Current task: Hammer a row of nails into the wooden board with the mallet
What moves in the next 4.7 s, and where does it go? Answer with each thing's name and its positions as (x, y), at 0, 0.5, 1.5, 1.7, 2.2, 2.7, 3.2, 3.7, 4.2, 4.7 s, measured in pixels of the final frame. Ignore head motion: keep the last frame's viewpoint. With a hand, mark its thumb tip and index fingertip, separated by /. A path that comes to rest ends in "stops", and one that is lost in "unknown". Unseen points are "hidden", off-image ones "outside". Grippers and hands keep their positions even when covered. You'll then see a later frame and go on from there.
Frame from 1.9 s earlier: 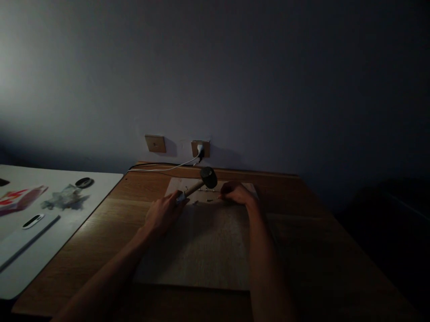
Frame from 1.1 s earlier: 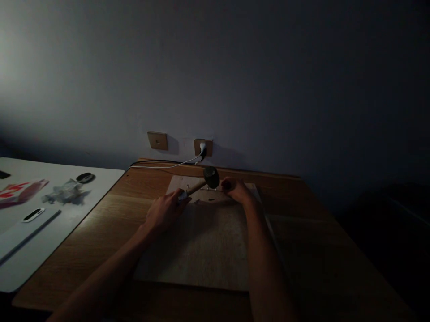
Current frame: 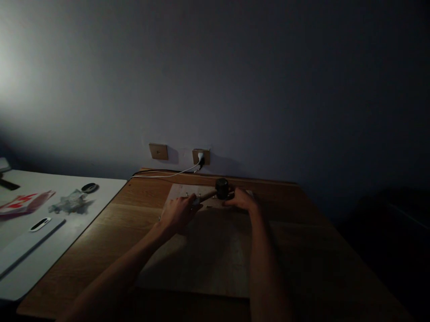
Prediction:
black rubber mallet with pale handle: (203, 198) (195, 192) (195, 193) (196, 194) (198, 196) (208, 197) (209, 198) (185, 192) (184, 194) (199, 189)
left hand: (200, 206)/(194, 204) (194, 200)/(189, 201) (194, 200)/(189, 202) (195, 201)/(190, 203) (197, 204)/(192, 204) (205, 204)/(199, 204) (206, 206)/(200, 204) (183, 199)/(179, 201) (183, 201)/(178, 203) (196, 197)/(191, 197)

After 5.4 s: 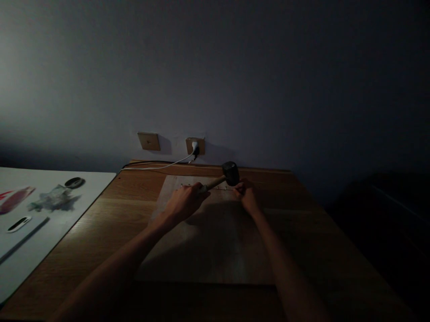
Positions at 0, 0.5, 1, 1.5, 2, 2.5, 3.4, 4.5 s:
black rubber mallet with pale handle: (209, 186) (213, 187) (213, 189) (200, 208) (203, 221) (204, 228) (186, 231) (186, 231)
square wooden board: (205, 225) (205, 225) (205, 225) (205, 225) (205, 225) (206, 224) (231, 224) (251, 220)
left hand: (207, 193)/(200, 194) (213, 194)/(205, 193) (213, 195)/(205, 194) (194, 214)/(193, 211) (191, 229)/(202, 218) (193, 237)/(205, 226) (176, 240)/(182, 221) (204, 221)/(204, 222)
right hand: (234, 189)/(235, 184) (229, 189)/(236, 178) (229, 192)/(239, 175) (262, 187)/(266, 182) (261, 188)/(264, 183) (255, 188)/(255, 185) (283, 228)/(271, 216) (311, 239)/(300, 226)

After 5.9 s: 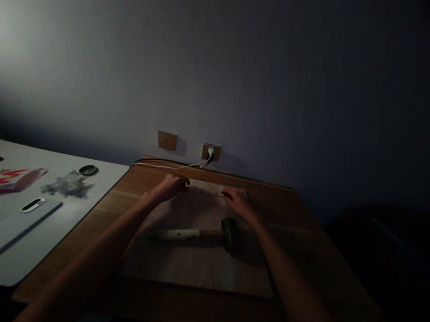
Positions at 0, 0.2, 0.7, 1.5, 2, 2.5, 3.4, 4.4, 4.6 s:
black rubber mallet with pale handle: (199, 234) (199, 234) (199, 234) (199, 234) (199, 234) (199, 234) (199, 244) (220, 239) (197, 233)
square wooden board: (204, 233) (204, 233) (204, 233) (204, 233) (204, 233) (204, 233) (204, 233) (193, 224) (174, 220)
left hand: (183, 187)/(188, 187) (186, 186)/(188, 191) (189, 187)/(193, 191) (197, 188)/(196, 188) (191, 190)/(194, 193) (190, 189)/(191, 187) (191, 205)/(199, 193) (179, 242)/(182, 221) (157, 230)/(161, 215)
right hand: (226, 197)/(220, 194) (224, 196)/(219, 196) (216, 195)/(210, 192) (211, 193)/(204, 194) (207, 193)/(198, 193) (201, 198)/(193, 198) (196, 253)/(180, 241) (232, 242)/(231, 223) (210, 238)/(210, 218)

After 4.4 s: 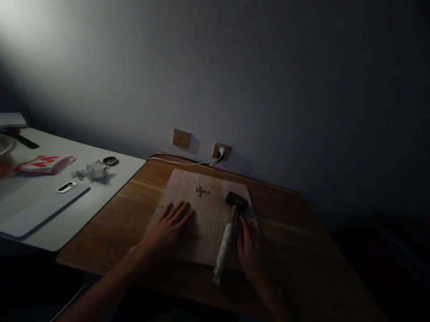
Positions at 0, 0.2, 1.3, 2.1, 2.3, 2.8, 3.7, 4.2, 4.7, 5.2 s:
black rubber mallet with pale handle: (228, 233) (206, 225) (215, 230) (281, 214) (271, 208) (261, 214) (263, 214) (263, 213) (263, 211) (268, 212)
square wooden board: (204, 216) (186, 211) (194, 215) (235, 222) (232, 222) (227, 221) stops
bunch of small metal nails: (202, 191) (202, 191) (202, 191) (228, 196) (229, 195) (226, 195) (221, 195) hidden hidden hidden
left hand: (191, 231)/(193, 213) (172, 218)/(174, 206) (165, 213)/(164, 199) (221, 207)/(222, 191) (226, 209)/(228, 194) (217, 204)/(223, 195) (205, 194)/(210, 194) (229, 197)/(233, 195) (251, 201)/(253, 197) (245, 196)/(250, 193)
right hand: (239, 236)/(239, 219) (219, 230)/(219, 212) (209, 230)/(208, 230) (273, 205)/(272, 206) (265, 201)/(267, 202) (256, 205)/(255, 200) (258, 206)/(255, 201) (259, 203)/(255, 199) (262, 202)/(259, 197) (265, 210)/(265, 198)

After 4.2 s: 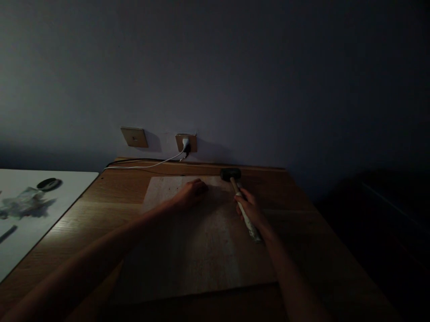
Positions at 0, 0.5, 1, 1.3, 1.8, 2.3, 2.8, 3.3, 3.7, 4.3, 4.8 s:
black rubber mallet with pale handle: (241, 203) (243, 200) (248, 201) (246, 201) (246, 203) (246, 202) (247, 202) (249, 206) (253, 209) stops
left hand: (202, 194)/(207, 191) (226, 194)/(229, 188) (220, 188)/(226, 184) (222, 188)/(227, 184) (223, 188)/(228, 186) (223, 187)/(227, 187) (222, 187)/(226, 183) (224, 189)/(230, 186) (224, 190)/(230, 188) (224, 189)/(229, 189) (224, 189)/(229, 184)
right hand: (234, 195)/(232, 190) (238, 193)/(237, 185) (242, 200)/(243, 186) (241, 201)/(241, 187) (238, 198)/(237, 192) (239, 197)/(240, 191) (238, 198)/(239, 192) (241, 201)/(243, 196) (243, 201)/(247, 199) stops

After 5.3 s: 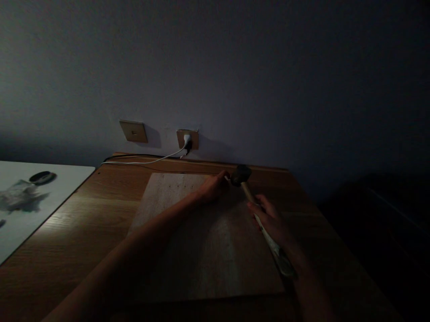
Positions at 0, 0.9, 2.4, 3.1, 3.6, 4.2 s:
black rubber mallet with pale handle: (258, 214) (257, 215) (257, 212) (253, 210) (244, 215) (248, 213)
left hand: (226, 189)/(231, 180) (226, 189)/(230, 176) (213, 185)/(219, 185) (216, 188)/(219, 186) (218, 188)/(221, 177) (215, 189)/(221, 179)
right hand: (247, 201)/(250, 204) (245, 205)/(247, 205) (246, 201)/(250, 200) (244, 201)/(245, 199) (235, 208)/(234, 202) (239, 204)/(239, 199)

